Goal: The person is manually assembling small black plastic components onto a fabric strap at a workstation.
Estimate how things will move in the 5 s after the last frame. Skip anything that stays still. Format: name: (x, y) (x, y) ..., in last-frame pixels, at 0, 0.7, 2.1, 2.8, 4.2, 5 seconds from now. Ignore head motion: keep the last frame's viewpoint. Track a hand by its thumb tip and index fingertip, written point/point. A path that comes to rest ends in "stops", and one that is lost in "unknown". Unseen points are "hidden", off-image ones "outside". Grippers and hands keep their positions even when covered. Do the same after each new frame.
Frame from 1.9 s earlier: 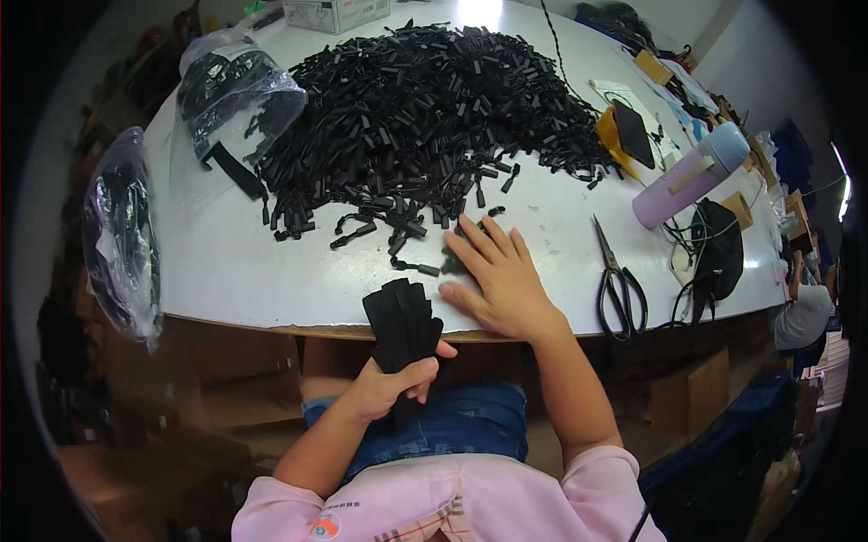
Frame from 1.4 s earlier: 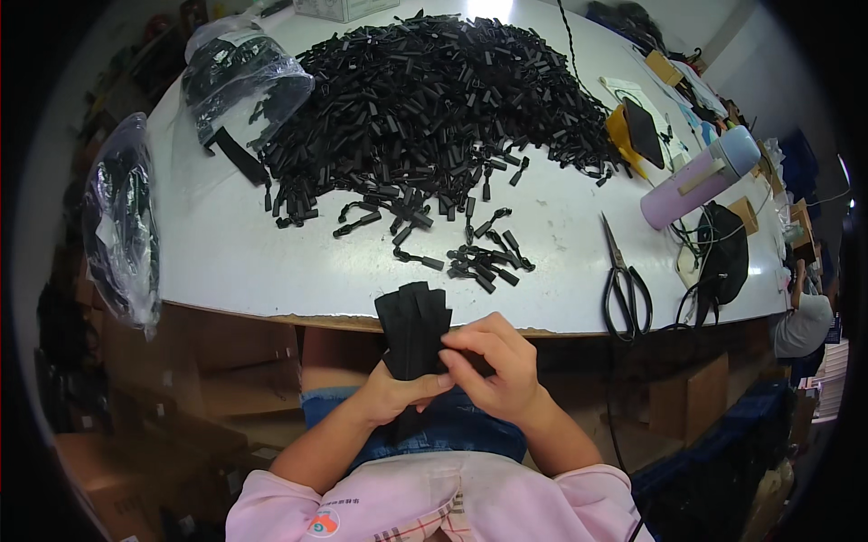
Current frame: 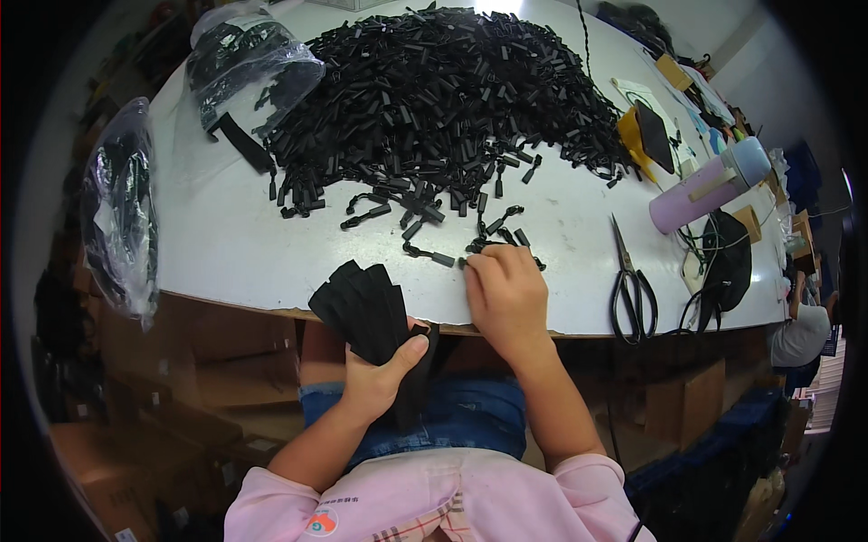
black plastic zipper pull: (518, 272) (518, 272) (518, 272) (518, 272) (507, 272) (460, 333)
left hand: (420, 340)/(414, 329) (442, 370)/(443, 356) (448, 363)/(445, 345) (425, 347)/(422, 338) (433, 338)/(430, 329) (447, 348)/(446, 335)
right hand: (480, 272)/(480, 263) (469, 357)/(461, 347) (454, 360)/(455, 359) (432, 396)/(443, 383) (502, 268)/(502, 258) (471, 348)/(470, 335)

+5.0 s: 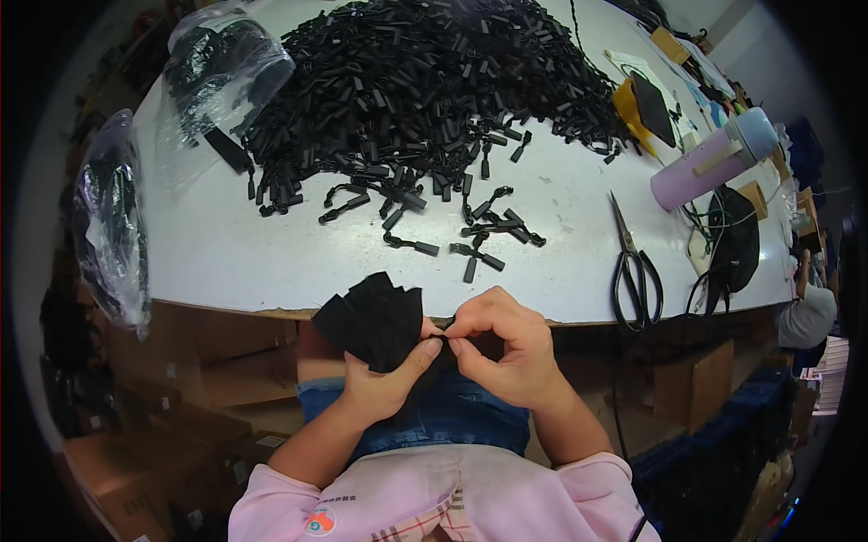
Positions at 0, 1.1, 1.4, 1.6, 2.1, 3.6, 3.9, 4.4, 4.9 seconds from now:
black plastic zipper pull: (442, 332) (431, 320) (431, 317) (431, 321) (429, 331) hidden hidden hidden hidden
left hand: (436, 345)/(433, 331) (429, 353)/(430, 332) (431, 349)/(434, 331) (431, 354)/(433, 333) (434, 361)/(423, 340) (440, 356)/(436, 327) (440, 370)/(432, 344) (433, 372)/(436, 366) (414, 329)/(410, 318)
right hand: (460, 344)/(457, 331) (444, 350)/(448, 350) (442, 347)/(445, 345) (441, 353)/(440, 350) (446, 359)/(450, 351) (435, 350)/(441, 329) (444, 365)/(453, 357) (433, 346)/(433, 346) (454, 289)/(449, 281)

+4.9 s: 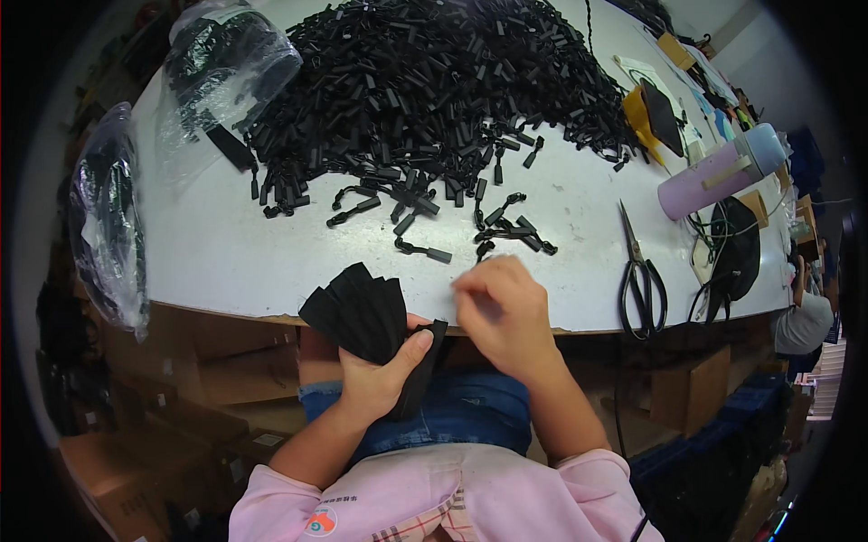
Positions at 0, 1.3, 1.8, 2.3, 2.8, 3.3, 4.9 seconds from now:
black plastic zipper pull: (502, 233) (502, 233) (502, 233) (502, 233) (502, 233) (502, 233) (439, 319)
left hand: (426, 336)/(422, 325) (443, 353)/(439, 333) (449, 360)/(442, 339) (447, 365)/(445, 348) (454, 363)/(451, 346) (434, 346)/(431, 340) (441, 343)/(436, 330)
right hand: (468, 297)/(464, 288) (452, 351)/(454, 350) (454, 352)/(454, 346) (459, 362)/(458, 344) (464, 360)/(463, 343) (442, 387)/(439, 367) (471, 328)/(470, 316)

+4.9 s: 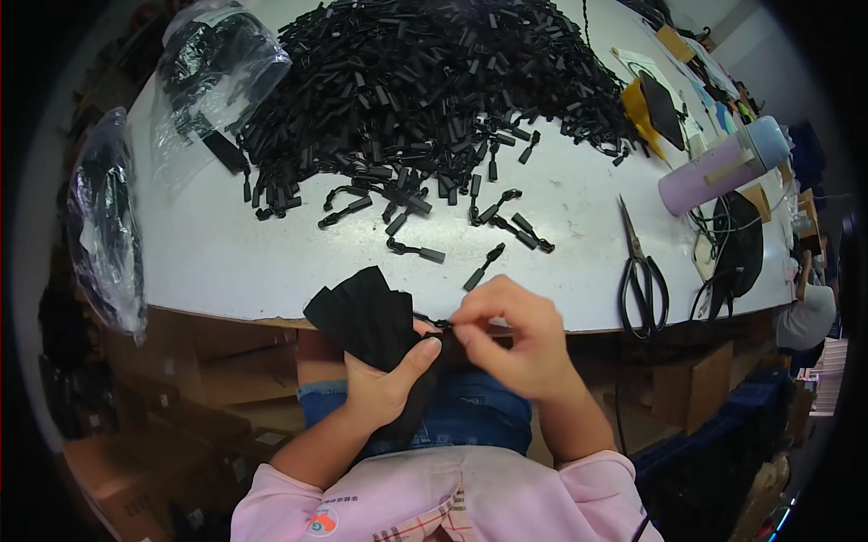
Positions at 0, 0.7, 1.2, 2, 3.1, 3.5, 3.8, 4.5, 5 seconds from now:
black plastic zipper pull: (431, 321) (443, 311) (446, 329) (444, 340) (457, 344) hidden hidden hidden hidden
black plastic zipper pull: (518, 234) (518, 234) (518, 234) (518, 234) (518, 234) (518, 234) (518, 234) (518, 234) (494, 223)
left hand: (435, 345)/(430, 332) (434, 342)/(427, 322) (435, 351)/(433, 331) (437, 362)/(435, 341) (444, 373)/(444, 357) (449, 370)/(447, 355) (444, 366)/(439, 352) (441, 368)/(437, 352) (424, 344)/(427, 332)
right hand: (465, 329)/(463, 317) (446, 348)/(448, 337) (447, 352)/(450, 348) (453, 356)/(454, 350) (461, 366)/(464, 353) (463, 370)/(464, 355) (444, 397)/(441, 385) (458, 364)/(455, 363) (493, 233)/(498, 220)

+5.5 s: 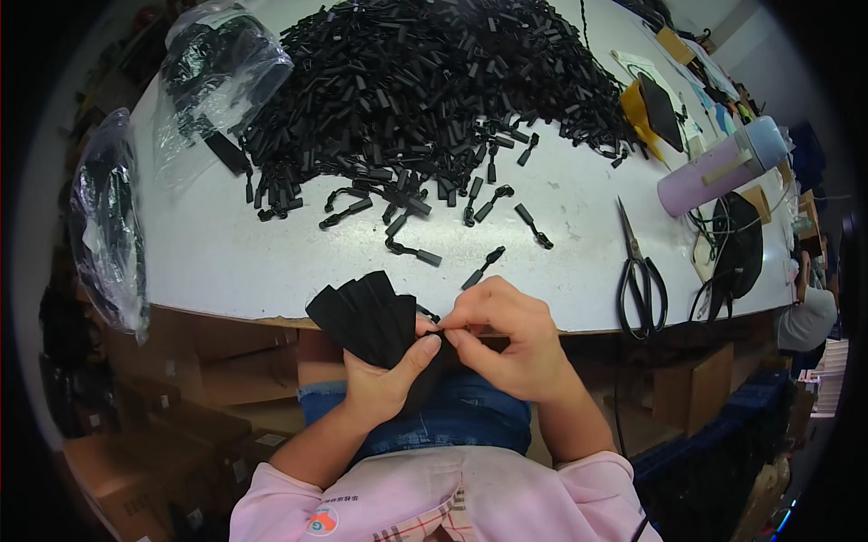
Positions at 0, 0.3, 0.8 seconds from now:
right hand: (461, 329)/(455, 316) (460, 340)/(449, 330) (447, 345)/(450, 333)

